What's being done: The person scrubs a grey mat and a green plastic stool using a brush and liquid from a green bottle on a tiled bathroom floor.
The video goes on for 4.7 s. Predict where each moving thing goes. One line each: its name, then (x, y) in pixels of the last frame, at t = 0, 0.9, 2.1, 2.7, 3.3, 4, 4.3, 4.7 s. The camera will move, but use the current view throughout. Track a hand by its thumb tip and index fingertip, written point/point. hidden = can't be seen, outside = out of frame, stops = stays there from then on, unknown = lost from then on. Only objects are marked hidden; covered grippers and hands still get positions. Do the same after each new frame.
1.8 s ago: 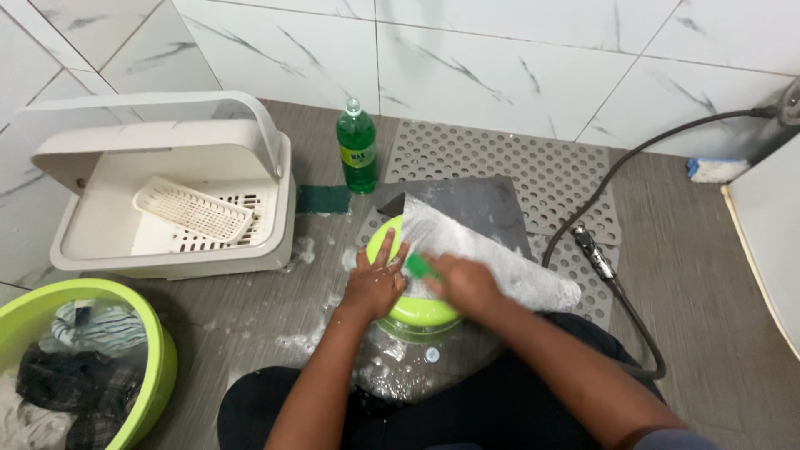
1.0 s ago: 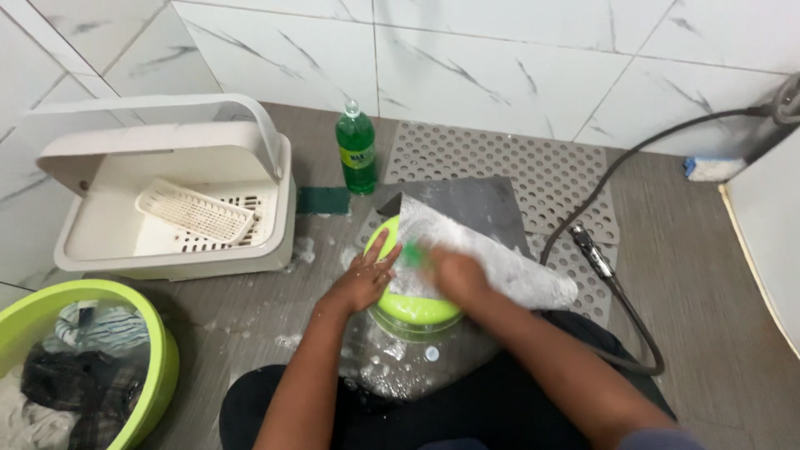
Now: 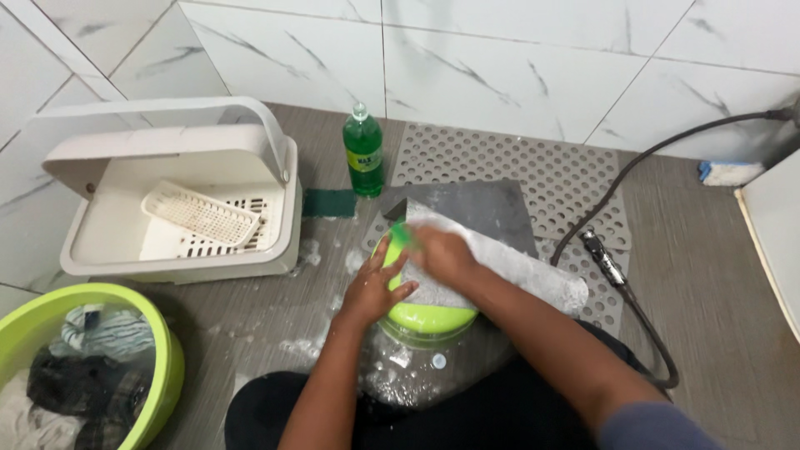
green scrub brush: (409, 240) (476, 225) (590, 249) (444, 350) (458, 336) (439, 232) (454, 208) (423, 214)
grey mat: (479, 246) (468, 250) (482, 228) (411, 265) (420, 273) (420, 263) stops
left hand: (418, 287)/(409, 255) (415, 285)/(407, 252) (419, 182)/(410, 180) (318, 242)/(309, 221) (366, 258)/(357, 235) (440, 320)/(395, 264) (429, 304)/(387, 263) (432, 302)/(374, 261)
right hand: (430, 220)/(438, 200) (468, 230)/(483, 214) (582, 240)/(574, 243) (428, 360)/(428, 349) (448, 323)/(444, 320) (437, 239)/(441, 221) (443, 218)/(444, 216) (424, 210)/(426, 232)

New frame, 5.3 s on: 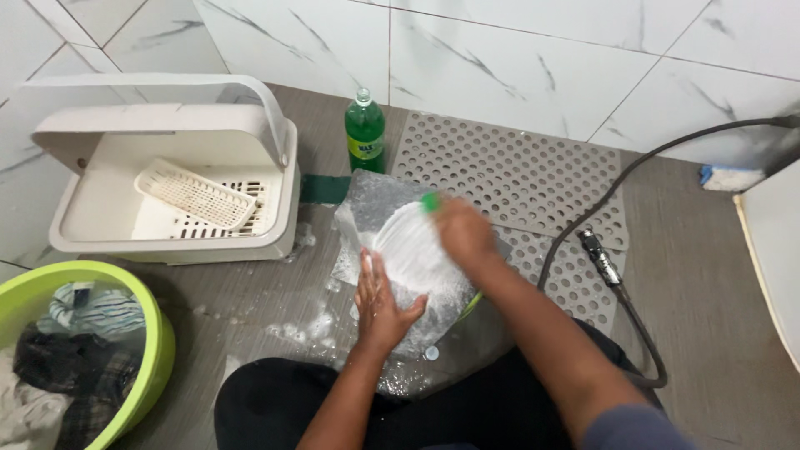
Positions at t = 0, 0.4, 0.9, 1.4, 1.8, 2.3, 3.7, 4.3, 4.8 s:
green scrub brush: (435, 207) (479, 224) (435, 270) (437, 290) (446, 270) (473, 221) (490, 230) (443, 286) (480, 234)
left hand: (426, 297)/(371, 249) (425, 303)/(402, 258) (412, 296)/(407, 259) (406, 295)/(405, 259) (407, 295)/(407, 260) (407, 293)/(408, 254) (412, 303)/(419, 268) stops
right hand: (428, 216)/(441, 222) (467, 228)/(480, 220) (429, 271)/(446, 276) (439, 296)/(446, 276) (450, 263)/(460, 262) (467, 224)/(481, 206) (476, 231)/(489, 216) (444, 303)/(438, 274) (475, 240)/(488, 217)

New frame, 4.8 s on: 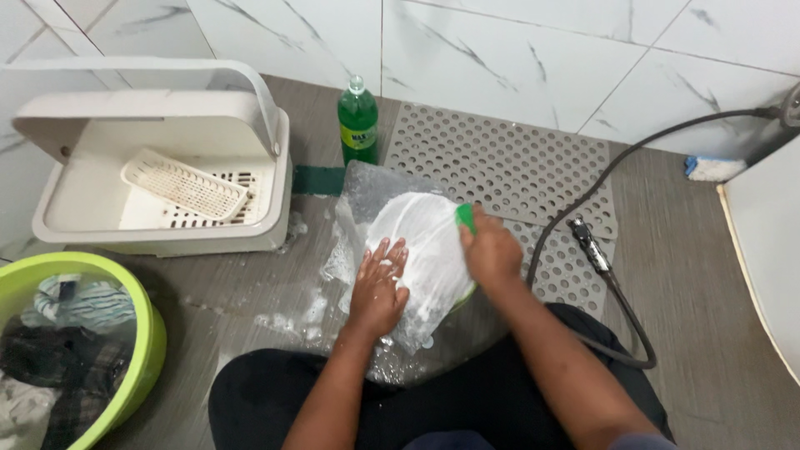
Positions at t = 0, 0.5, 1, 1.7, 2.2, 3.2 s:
green scrub brush: (468, 221) (397, 246) (428, 180) (426, 188) (442, 221) (449, 193)
left hand: (398, 289)/(405, 251) (403, 283)/(376, 238) (400, 283)/(371, 242) (402, 289)/(370, 250) (401, 286)/(378, 245) (399, 289)/(388, 249)
right hand: (463, 227)/(476, 204) (404, 233)/(408, 219) (414, 184)/(421, 188) (425, 189)/(435, 195) (431, 228)/(445, 219) (442, 196)/(457, 182)

